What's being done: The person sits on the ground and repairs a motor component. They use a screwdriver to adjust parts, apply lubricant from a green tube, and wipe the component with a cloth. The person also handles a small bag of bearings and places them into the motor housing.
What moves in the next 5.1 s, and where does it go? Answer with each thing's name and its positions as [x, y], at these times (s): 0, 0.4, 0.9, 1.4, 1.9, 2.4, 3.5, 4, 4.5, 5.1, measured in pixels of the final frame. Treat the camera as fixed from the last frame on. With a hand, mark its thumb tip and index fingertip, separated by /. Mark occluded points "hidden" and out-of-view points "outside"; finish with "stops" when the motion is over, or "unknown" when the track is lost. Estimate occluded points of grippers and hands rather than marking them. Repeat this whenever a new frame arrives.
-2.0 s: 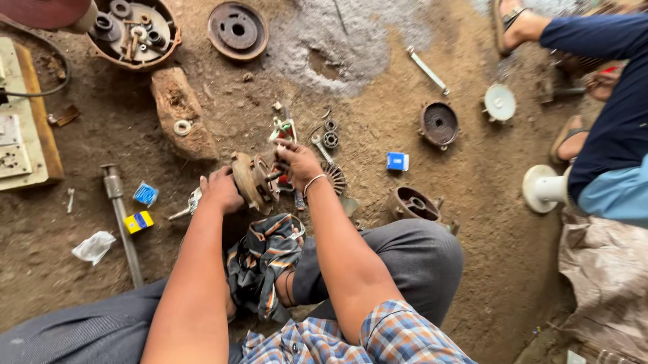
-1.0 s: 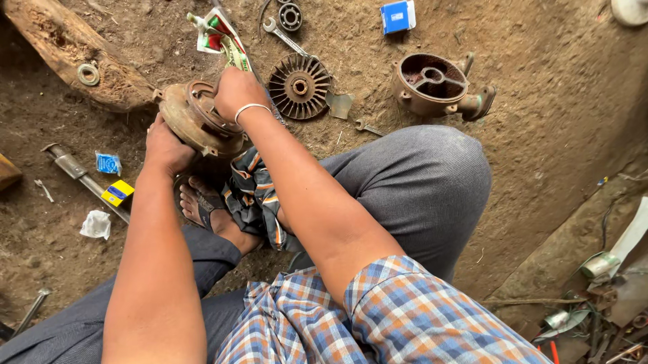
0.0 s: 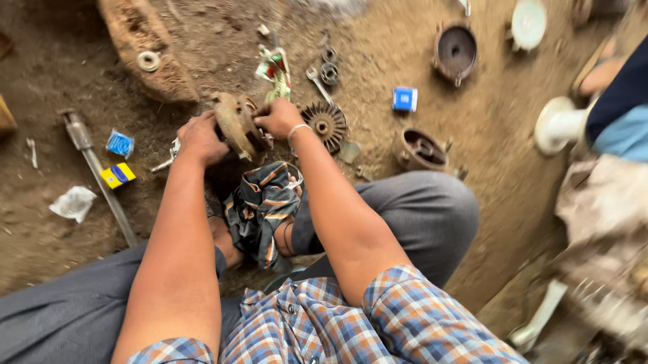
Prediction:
rusty motor assembly with round flange and shaft: [233, 128] [247, 119] [252, 117] [252, 115] [253, 114] [250, 113] [251, 108] [249, 107] [248, 110] [232, 126]
left hand: [229, 146]/[224, 112] [245, 135]/[236, 114] [238, 136]/[241, 109] [242, 133]/[241, 104] [242, 129]/[236, 105] [240, 127]/[238, 102] [237, 129]/[232, 98] [236, 129]/[228, 99] [250, 130]/[225, 102] [236, 144]/[225, 110]
right hand: [249, 121]/[248, 114] [262, 113]/[264, 111] [267, 108]/[271, 108] [270, 108]/[271, 109] [267, 103]/[276, 109] [265, 103]/[268, 110] [274, 95]/[280, 101] [273, 94]/[281, 99] [267, 99]/[279, 101] [333, 73]/[329, 61]

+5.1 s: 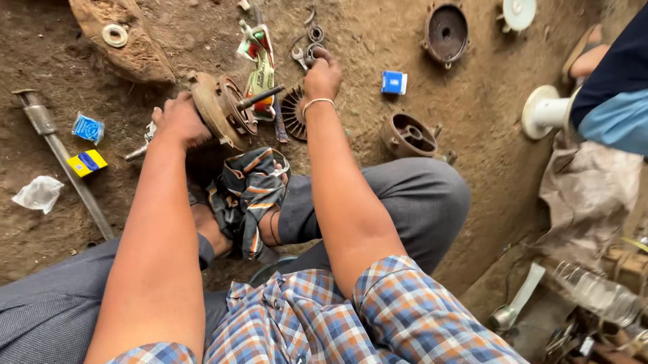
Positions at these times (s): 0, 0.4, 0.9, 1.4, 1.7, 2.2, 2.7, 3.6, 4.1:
left hand: [218, 132]/[205, 95] [212, 131]/[198, 91] [205, 128]/[193, 93] [210, 127]/[193, 91] [215, 127]/[192, 92] [211, 125]/[193, 91] [216, 131]/[199, 95] [220, 123]/[198, 92] [213, 120]/[200, 92]
right hand: [320, 55]/[315, 41] [262, 98]/[260, 93] [254, 102]/[248, 97] [245, 107]/[247, 104] [245, 106]/[246, 102] [243, 109]/[243, 104] stops

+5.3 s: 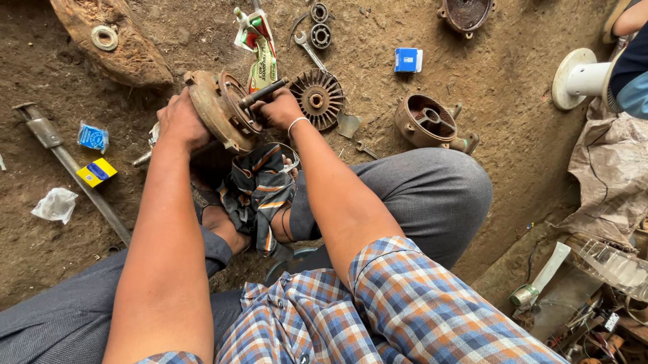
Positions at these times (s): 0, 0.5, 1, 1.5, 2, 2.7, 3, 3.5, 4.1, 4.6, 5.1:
rusty motor assembly with round flange and shaft: [215, 113] [217, 110] [221, 110] [241, 84] [242, 77] [235, 101] [233, 107] [222, 114] stops
left hand: [210, 123]/[200, 88] [209, 126]/[196, 88] [220, 128]/[199, 88] [226, 107]/[219, 81] [234, 102]/[225, 76] [224, 127]/[223, 102] [224, 130]/[219, 97] [217, 130]/[214, 93] [215, 129]/[210, 93] [211, 133]/[203, 86] [210, 131]/[191, 81]
right hand: [248, 103]/[245, 98] [248, 101]/[258, 100] [257, 102]/[272, 101] [269, 79]/[265, 78] [287, 49]/[289, 53] [262, 94]/[272, 105] [259, 98]/[252, 95] [252, 102]/[250, 88] [251, 101]/[252, 94] [251, 101]/[255, 97] [250, 104]/[260, 101]

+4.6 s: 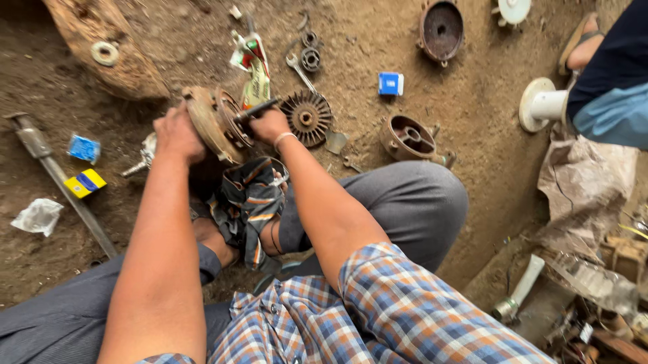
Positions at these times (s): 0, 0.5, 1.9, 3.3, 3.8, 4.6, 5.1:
rusty motor assembly with round flange and shaft: [210, 126] [210, 126] [224, 122] [229, 116] [225, 111] [218, 100] [224, 161]
left hand: [201, 146]/[195, 100] [201, 144]/[184, 96] [211, 139]/[202, 97] [215, 126]/[208, 100] [227, 123]/[196, 88] [208, 126]/[205, 100] [186, 118]/[175, 100]
right hand: [241, 116]/[245, 112] [240, 118]/[250, 117] [250, 113]/[261, 118] [258, 99]/[264, 103] [238, 103]/[250, 98] [244, 86]/[244, 82] [242, 47]/[239, 47]

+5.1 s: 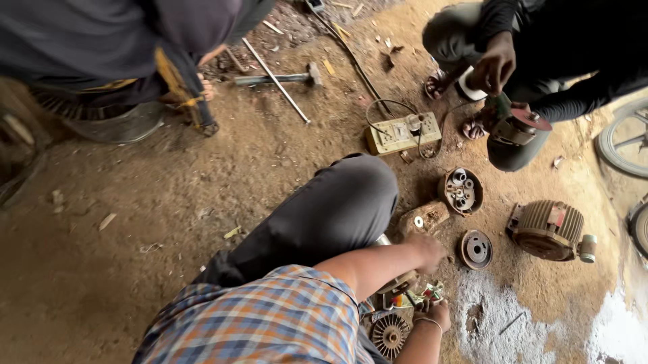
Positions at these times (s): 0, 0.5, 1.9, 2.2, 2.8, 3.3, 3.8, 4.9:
rusty motor assembly with round flange and shaft: [395, 280] [395, 280] [413, 272] [391, 274] [394, 282] [397, 278] [406, 269] [393, 256]
left hand: [431, 267]/[431, 261] [451, 275]/[444, 258] [419, 254]/[420, 241] [400, 257]/[404, 244] [404, 269]/[400, 255] [405, 266]/[404, 242] [428, 302]/[425, 295] [412, 280]/[409, 275]
right hand: [447, 294]/[441, 291] [415, 326]/[396, 317] [451, 297]/[431, 285] [425, 289]/[407, 285] [428, 297]/[411, 289] [430, 302]/[411, 288] [426, 291]/[415, 282] [422, 282]/[418, 277]

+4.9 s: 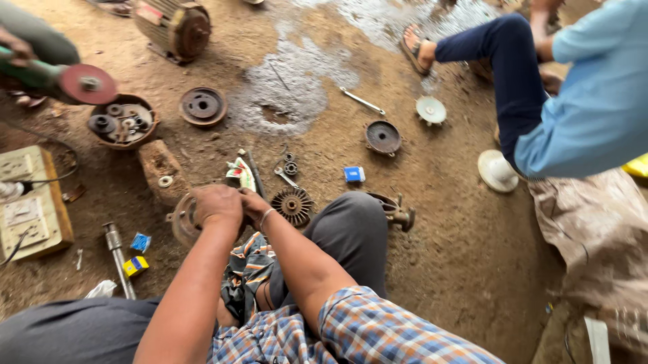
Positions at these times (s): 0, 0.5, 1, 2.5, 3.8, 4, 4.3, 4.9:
rusty motor assembly with round flange and shaft: [199, 219] [198, 219] [199, 219] [207, 212] [209, 211] [207, 213] [205, 213] [223, 208]
left hand: [226, 196]/[222, 197] [221, 197]/[219, 201] [222, 194]/[218, 198] [240, 190]/[233, 186] [241, 188]/[237, 186] [237, 189]/[234, 189] [236, 190]/[232, 190] [180, 187]/[144, 186]
right hand: [225, 188]/[223, 187] [221, 186]/[220, 191] [223, 187]/[222, 190] [232, 187]/[224, 187] [235, 188]/[228, 190] [233, 188]/[227, 189] [230, 189]/[224, 188] [239, 178]/[230, 189]

